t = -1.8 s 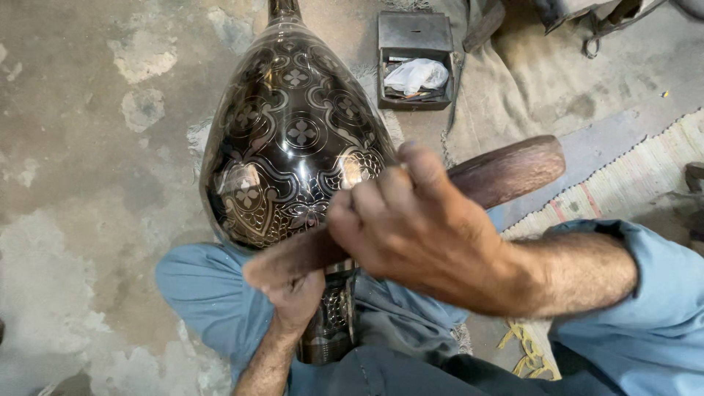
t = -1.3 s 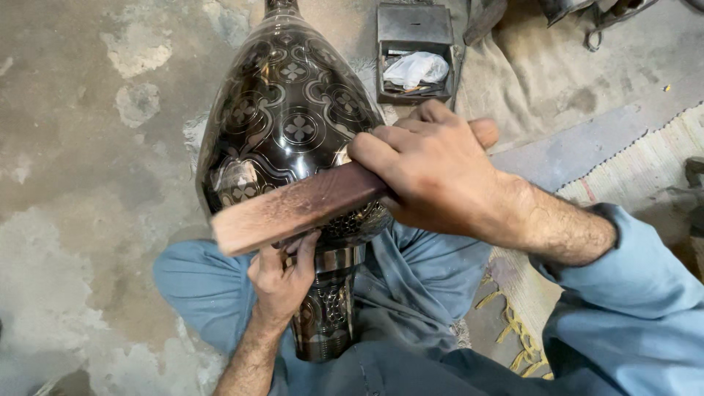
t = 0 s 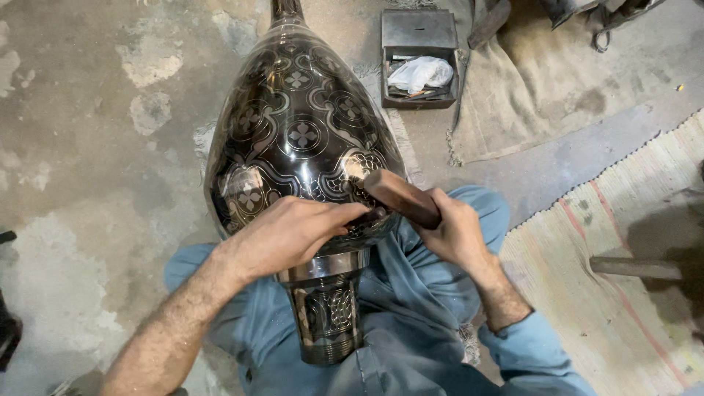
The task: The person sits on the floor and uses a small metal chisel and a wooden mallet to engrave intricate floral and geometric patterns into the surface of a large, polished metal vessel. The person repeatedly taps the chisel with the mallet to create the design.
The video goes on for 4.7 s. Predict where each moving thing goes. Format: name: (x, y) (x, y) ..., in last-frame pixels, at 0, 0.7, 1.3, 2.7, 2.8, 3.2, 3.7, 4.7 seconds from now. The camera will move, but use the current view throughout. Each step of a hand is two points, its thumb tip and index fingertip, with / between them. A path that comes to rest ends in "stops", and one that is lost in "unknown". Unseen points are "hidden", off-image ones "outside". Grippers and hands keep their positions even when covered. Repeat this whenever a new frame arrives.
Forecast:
wooden mallet stick: (409, 202) (452, 228) (419, 200) (387, 150) (373, 152) (294, 250) (360, 193) (402, 197)
small metal chisel: (368, 216) (377, 234) hidden (296, 255) (298, 256) hidden hidden hidden
left hand: (337, 234)/(362, 207) (337, 230)/(380, 227) (322, 238)/(323, 212) (319, 246)/(295, 242) (321, 248)/(293, 246) (322, 255)/(291, 241) (320, 249)/(311, 233) (317, 242)/(320, 222)
right hand: (412, 220)/(422, 203) (426, 232)/(439, 223) (433, 209)/(426, 176) (361, 161)/(358, 145) (352, 168)/(348, 151) (289, 244)/(295, 217) (336, 198)/(326, 186) (415, 198)/(401, 166)

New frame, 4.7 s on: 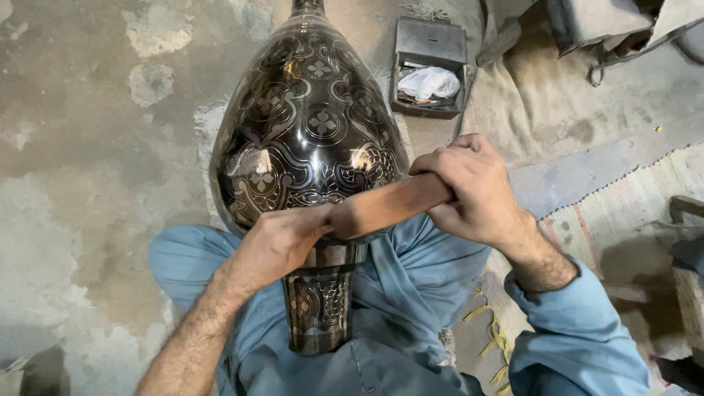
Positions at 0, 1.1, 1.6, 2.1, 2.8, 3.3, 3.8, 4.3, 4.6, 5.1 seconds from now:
wooden mallet stick: (409, 196) (370, 170) (350, 199) (421, 171) (440, 176) (414, 184) (422, 191) (428, 209) (422, 195) (398, 194)
small metal chisel: hidden (295, 242) hidden hidden (340, 209) (337, 207) (335, 205) (344, 211) (308, 180) (313, 201)
left hand: (316, 233)/(322, 213) (320, 237)/(297, 229) (315, 238)/(303, 227) (330, 228)/(331, 215) (328, 226)/(335, 204) (316, 234)/(307, 213) (330, 223)/(334, 193) (332, 224)/(353, 196) (314, 201)/(312, 171) (326, 214)/(316, 186)
right hand: (421, 199)/(413, 166) (362, 172)/(360, 155) (334, 195)/(339, 178) (427, 185)/(414, 149) (441, 198)/(436, 158) (418, 186)/(403, 159) (402, 227)/(410, 202) (439, 218)/(447, 197) (418, 220)/(434, 199) (416, 219)/(423, 195)

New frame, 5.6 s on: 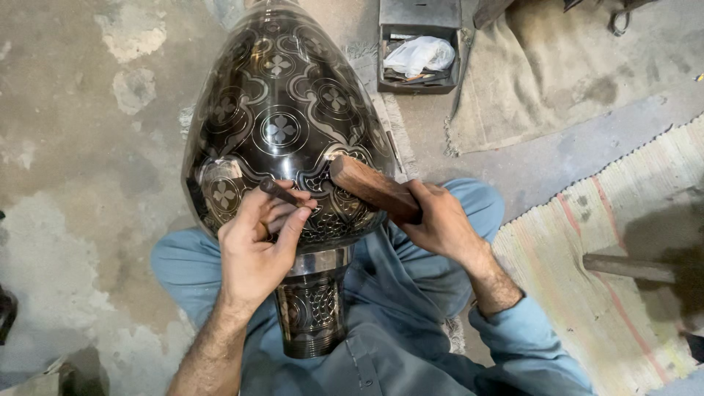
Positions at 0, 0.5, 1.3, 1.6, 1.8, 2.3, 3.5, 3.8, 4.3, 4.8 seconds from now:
wooden mallet stick: (380, 190) (383, 198) (466, 152) (409, 165) (409, 143) (343, 168) (359, 144) (320, 205) (297, 201) (307, 172)
small metal chisel: (285, 196) (343, 201) (350, 192) (343, 195) (323, 197) (293, 222) (276, 242) (279, 238) (285, 230) (290, 223)
left hand: (301, 213)/(286, 181) (332, 224)/(342, 192) (333, 215)/(349, 184) (330, 213)/(348, 182) (320, 215)/(324, 184) (304, 218)/(297, 202) (303, 232)/(277, 230) (300, 236)/(281, 225) (305, 229)/(291, 219) (305, 216)/(298, 203)
right hand: (397, 221)/(403, 193) (395, 226)/(403, 200) (409, 202)/(422, 192) (406, 192)/(414, 167) (402, 187)/(412, 157) (377, 172)/(361, 137) (341, 152)/(342, 142) (299, 209)/(316, 187) (291, 197)/(285, 177) (350, 163)/(330, 140)

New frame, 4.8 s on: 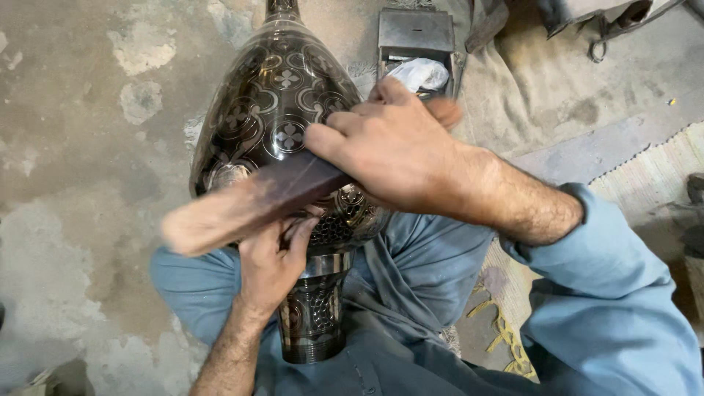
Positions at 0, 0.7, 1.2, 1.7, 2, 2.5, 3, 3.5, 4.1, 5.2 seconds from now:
wooden mallet stick: (313, 176) (402, 118) (405, 188) (415, 193) (388, 203) (446, 187) (409, 229) (442, 210) (429, 182) (404, 171)
small metal chisel: (293, 228) (292, 190) (358, 200) (356, 199) (335, 204) (337, 210) (366, 234) (362, 219) (330, 206) (288, 217)
left hand: (308, 221)/(301, 208) (305, 210)/(299, 182) (339, 219)/(358, 192) (339, 215)/(360, 186) (330, 225)/(337, 194) (326, 231)/(342, 203) (335, 238)/(365, 226) (338, 229)/(366, 211) (322, 226)/(330, 198) (311, 219)/(295, 207)
right hand: (354, 168)/(336, 146) (393, 187)/(403, 131) (403, 223)/(415, 213) (408, 221)/(423, 208) (399, 231)/(410, 214) (414, 210)/(428, 190) (392, 241)/(409, 224) (396, 234)/(410, 225) (422, 213)/(435, 191) (417, 183)/(418, 158)

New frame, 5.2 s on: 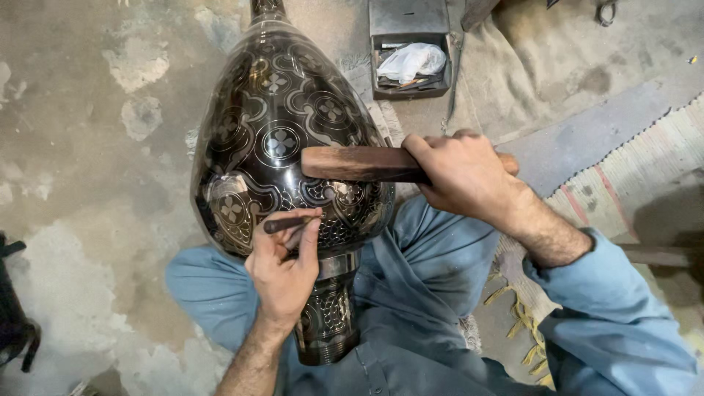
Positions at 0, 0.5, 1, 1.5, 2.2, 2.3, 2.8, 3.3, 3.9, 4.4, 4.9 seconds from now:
wooden mallet stick: (405, 165) (326, 210) (321, 167) (401, 152) (413, 196) (402, 213) (463, 198) (419, 166) (411, 166) (401, 154) (482, 162)
small metal chisel: (290, 223) (294, 219) (297, 216) (328, 195) (369, 194) (369, 196) (374, 203) (355, 190) (336, 196) (306, 211) (271, 183)
left hand: (313, 222)/(296, 213) (308, 235)/(301, 222) (313, 220)/(300, 215) (332, 213)/(326, 186) (352, 215)/(369, 185) (345, 216)/(366, 191) (347, 217)/(375, 195) (341, 209)/(359, 178) (336, 212)/(343, 180) (317, 221)/(310, 200) (290, 207)/(280, 179)
right hand: (419, 176)/(418, 150) (351, 180)/(355, 165) (395, 165)/(376, 136) (429, 166)/(420, 139) (409, 225)/(421, 206) (402, 236)/(414, 219) (419, 219)/(431, 198) (407, 206)/(417, 184) (427, 181)/(431, 163) (429, 166)/(420, 129) (412, 189)/(421, 162)

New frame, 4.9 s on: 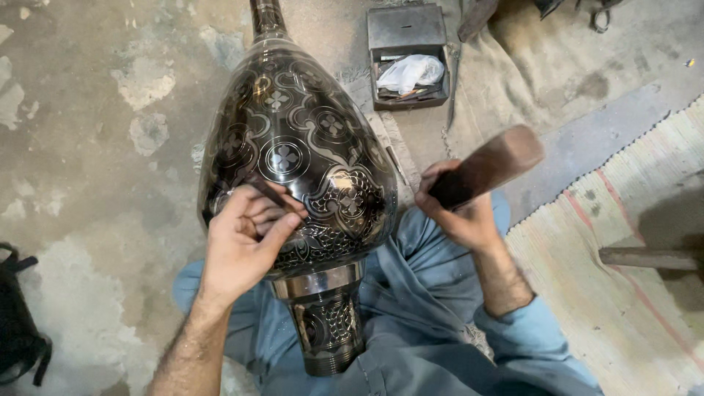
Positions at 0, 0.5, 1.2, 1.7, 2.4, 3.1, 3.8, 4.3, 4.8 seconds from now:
wooden mallet stick: (482, 171) (408, 219) (400, 215) (407, 213) (410, 203) (410, 188) (286, 106) (326, 147) (344, 132)
small metal chisel: (275, 196) (345, 185) (344, 182) (325, 188) (295, 182) (298, 188) (295, 187) (314, 192) (311, 190)
left hand: (294, 219)/(284, 191) (339, 210)/(343, 178) (337, 206)/(343, 172) (328, 211)/(323, 179) (303, 206)/(301, 178) (311, 210)/(306, 186) (307, 210)/(293, 177) (314, 213)/(303, 180) (313, 212)/(305, 181)
right hand: (414, 198)/(422, 171) (397, 250)/(408, 228) (397, 249)/(407, 230) (403, 248)/(410, 225) (411, 239)/(421, 215) (413, 224)/(421, 198) (345, 147)/(348, 103) (380, 152)/(364, 120) (392, 162)/(387, 123)

